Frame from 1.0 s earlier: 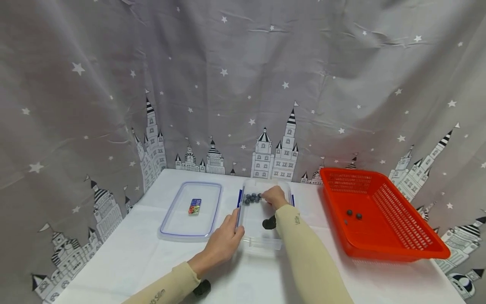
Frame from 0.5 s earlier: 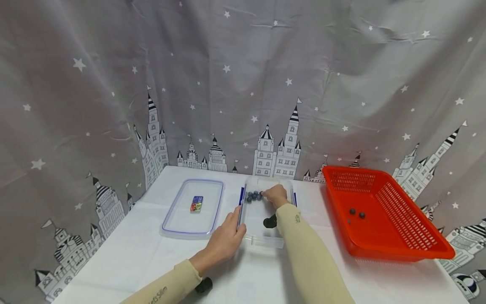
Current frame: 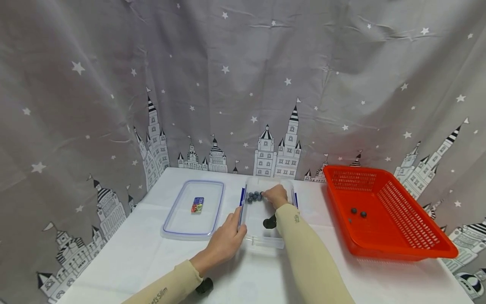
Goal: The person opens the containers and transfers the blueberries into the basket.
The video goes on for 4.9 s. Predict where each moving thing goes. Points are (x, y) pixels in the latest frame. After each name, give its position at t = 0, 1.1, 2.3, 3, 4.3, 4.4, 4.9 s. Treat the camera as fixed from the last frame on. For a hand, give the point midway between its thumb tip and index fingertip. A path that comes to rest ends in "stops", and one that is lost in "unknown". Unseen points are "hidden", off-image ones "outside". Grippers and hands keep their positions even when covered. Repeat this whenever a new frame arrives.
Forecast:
blueberry: (261, 194) (263, 187) (293, 167) (325, 172) (348, 213) hidden hidden
right hand: (258, 195) (255, 188) (286, 168) (319, 173) (350, 206) (349, 205) (324, 186)

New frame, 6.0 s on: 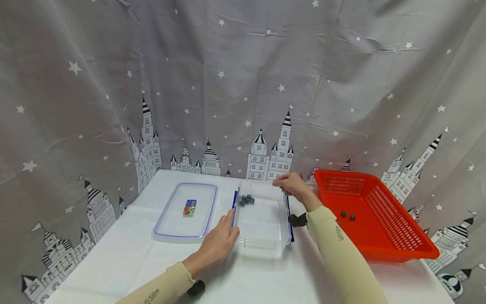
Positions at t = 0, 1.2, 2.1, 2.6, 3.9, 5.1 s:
blueberry: (251, 201) (251, 201) (251, 201) (251, 201) (255, 199) (258, 182)
right hand: (264, 184) (247, 194) (245, 198) (245, 200) (246, 201) (250, 183)

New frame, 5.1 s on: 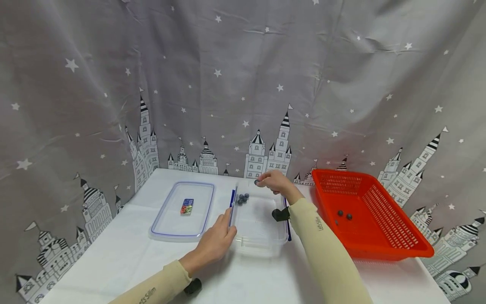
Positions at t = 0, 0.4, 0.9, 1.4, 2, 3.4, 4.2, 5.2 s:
blueberry: (257, 182) (267, 182) (289, 182) (311, 182) (335, 189) hidden hidden (343, 212)
right hand: (248, 184) (259, 183) (281, 183) (303, 182) (324, 191) (321, 187) (284, 180) (248, 185)

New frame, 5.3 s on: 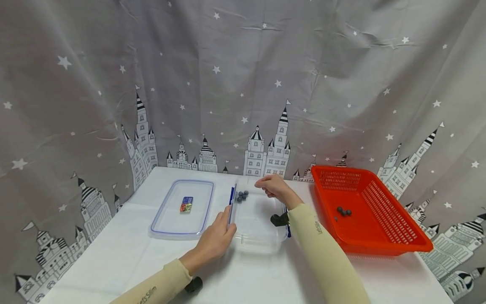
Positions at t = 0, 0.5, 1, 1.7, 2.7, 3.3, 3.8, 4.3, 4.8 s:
blueberry: (244, 197) (244, 197) (244, 197) (244, 197) (243, 198) (243, 197) (246, 194) (249, 189) (256, 182)
right hand: (246, 185) (243, 188) (242, 192) (238, 197) (236, 200) (236, 200) (238, 197) (241, 190) (248, 183)

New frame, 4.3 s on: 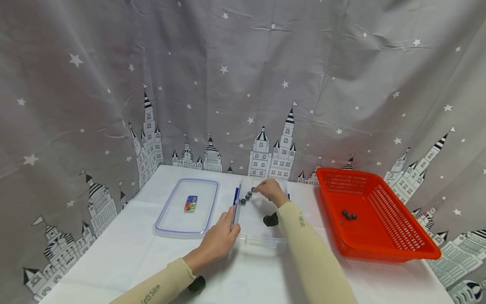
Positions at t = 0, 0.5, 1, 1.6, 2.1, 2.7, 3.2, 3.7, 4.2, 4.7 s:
blueberry: (254, 190) (261, 183) (276, 176) (301, 178) (319, 182) (336, 196) (339, 202) (337, 211) stops
right hand: (246, 191) (253, 183) (268, 177) (294, 179) (312, 184) (328, 199) (337, 204) (322, 195) (306, 181) (290, 178)

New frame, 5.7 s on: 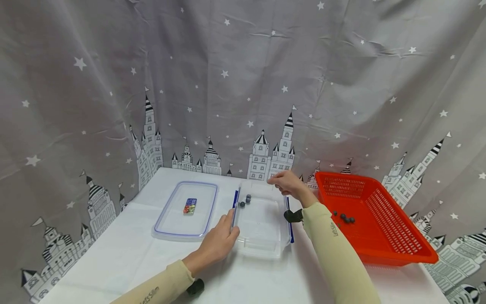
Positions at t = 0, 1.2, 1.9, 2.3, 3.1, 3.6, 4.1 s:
right hand: (258, 183) (244, 190) (243, 198) (242, 201) (239, 202) stops

